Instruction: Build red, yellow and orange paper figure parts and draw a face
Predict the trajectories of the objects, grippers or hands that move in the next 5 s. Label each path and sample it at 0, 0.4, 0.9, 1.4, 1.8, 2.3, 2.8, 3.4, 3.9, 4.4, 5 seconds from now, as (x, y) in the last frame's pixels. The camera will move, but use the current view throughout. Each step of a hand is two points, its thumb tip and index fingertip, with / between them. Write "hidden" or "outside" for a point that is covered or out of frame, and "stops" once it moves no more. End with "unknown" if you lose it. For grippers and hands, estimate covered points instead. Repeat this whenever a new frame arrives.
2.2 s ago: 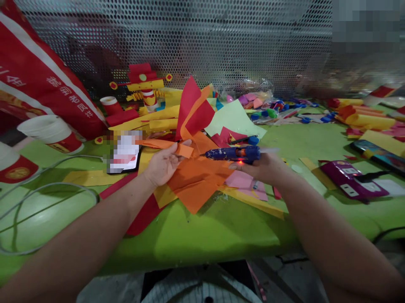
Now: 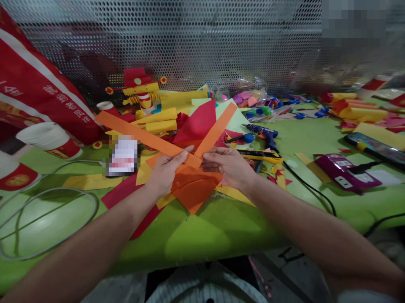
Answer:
left hand: (188, 153)/(194, 148) (190, 153)/(193, 148) (190, 156)/(191, 148) (189, 157)/(191, 149) (190, 158)/(187, 155) (192, 156)/(184, 161) (191, 158)/(187, 164) (191, 159)/(189, 164) (192, 160)/(192, 165) (193, 162)/(194, 157) (194, 163)/(195, 157)
right hand: (201, 156)/(205, 157) (199, 156)/(203, 158) (198, 158)/(201, 160) (198, 159)/(202, 161) (204, 156)/(207, 157) (204, 155)/(207, 157) (199, 159)/(203, 160) (198, 161)/(199, 162) (193, 163)/(198, 166) (195, 164)/(197, 166) (198, 164)/(198, 159)

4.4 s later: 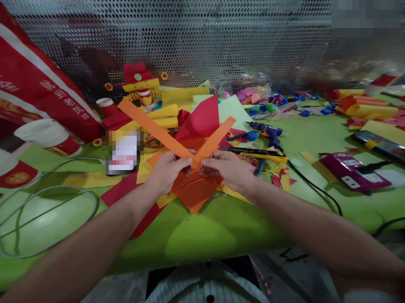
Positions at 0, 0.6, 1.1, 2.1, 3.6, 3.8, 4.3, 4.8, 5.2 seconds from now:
joined pair of orange paper strips: (197, 162) (197, 162) (195, 159) (193, 155) (203, 164) (203, 164) (205, 172) (206, 174) (206, 175)
left hand: (194, 160)/(195, 156) (196, 162)/(196, 156) (195, 158)/(197, 157) (192, 154)/(191, 150) (203, 169)/(204, 167) (205, 170)/(207, 168) (206, 179)/(205, 184) (208, 181)/(205, 184) (206, 184)/(204, 187)
right hand: (197, 163)/(199, 165) (200, 162)/(199, 157) (202, 166)/(195, 169) (200, 165)/(189, 155) (200, 158)/(205, 163) (200, 160)/(203, 165) (203, 170)/(202, 167) (206, 172)/(203, 169) (202, 174)/(203, 173)

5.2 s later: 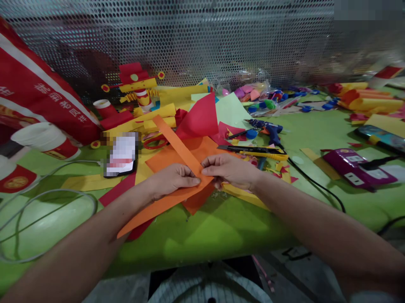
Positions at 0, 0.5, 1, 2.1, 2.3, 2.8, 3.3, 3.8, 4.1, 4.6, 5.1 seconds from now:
joined pair of orange paper strips: (204, 176) (203, 178) (202, 180) (202, 177) (202, 178) (200, 177) (191, 158) (200, 159) stops
left hand: (204, 185)/(202, 188) (204, 187)/(198, 188) (201, 185)/(198, 188) (201, 176)/(197, 183) (201, 177)/(197, 185) (201, 177)/(197, 183) (192, 156)/(184, 160) (199, 163)/(200, 164) (201, 164)/(204, 165) (204, 167)/(203, 168) (202, 167)/(202, 172)
right hand: (200, 174)/(201, 174) (200, 178)/(199, 176) (208, 178)/(205, 179) (194, 175)/(204, 174) (194, 176)/(203, 175) (195, 173)/(203, 177) (204, 166)/(196, 165) (202, 155)/(208, 164) (201, 156)/(208, 162) (199, 156)/(205, 163) (197, 164)/(207, 164)

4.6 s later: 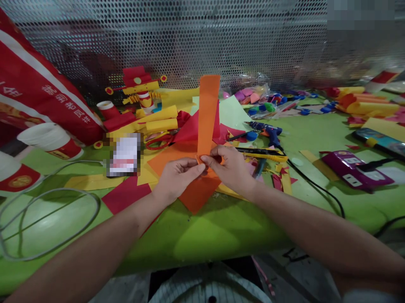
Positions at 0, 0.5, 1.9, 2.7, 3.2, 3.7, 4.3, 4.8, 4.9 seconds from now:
left hand: (206, 167)/(205, 169) (204, 167)/(204, 172) (202, 161)/(198, 168) (205, 169)/(207, 172) (199, 157)/(200, 165) (201, 162)/(199, 168) stops
right hand: (201, 157)/(207, 163) (199, 164)/(209, 165) (209, 168)/(199, 169) (202, 166)/(210, 166) (199, 163)/(210, 167) (197, 166)/(205, 178) stops

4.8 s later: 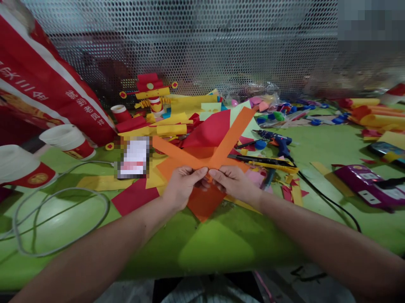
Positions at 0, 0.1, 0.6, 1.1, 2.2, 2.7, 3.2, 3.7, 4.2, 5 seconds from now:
joined pair of orange paper strips: (210, 167) (210, 166) (210, 168) (210, 169) (205, 169) (205, 171) (210, 177) (213, 177) (211, 176) (210, 180)
left hand: (211, 169)/(210, 178) (211, 170)/(210, 178) (211, 171)/(210, 180) (208, 169)/(207, 173) (205, 164)/(204, 172) (210, 170)/(211, 168) (215, 179)/(210, 188) (221, 183)/(216, 187) (216, 182)/(214, 185) (213, 187)/(211, 189)
right hand: (209, 172)/(216, 187) (208, 173)/(216, 188) (205, 177)/(216, 188) (211, 168)/(212, 168) (216, 173)/(205, 170) (216, 175)/(206, 173) (210, 174)/(223, 183) (213, 172)/(227, 183) (211, 170)/(220, 183) (217, 178)/(211, 184)

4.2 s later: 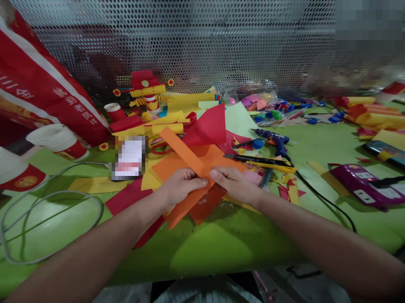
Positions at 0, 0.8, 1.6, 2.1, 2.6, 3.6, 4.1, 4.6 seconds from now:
left hand: (213, 184)/(211, 187) (210, 189)/(208, 191) (210, 184)/(204, 190) (208, 185)/(201, 193) (207, 175)/(204, 182) (211, 185)/(214, 176) (209, 180)/(211, 174) (205, 179)/(207, 171)
right hand: (208, 173)/(217, 184) (214, 180)/(207, 186) (217, 177)/(209, 178) (208, 179)/(209, 184) (205, 174)/(216, 181) (212, 187)/(217, 189) (214, 185)/(217, 186) (210, 174)/(209, 173)

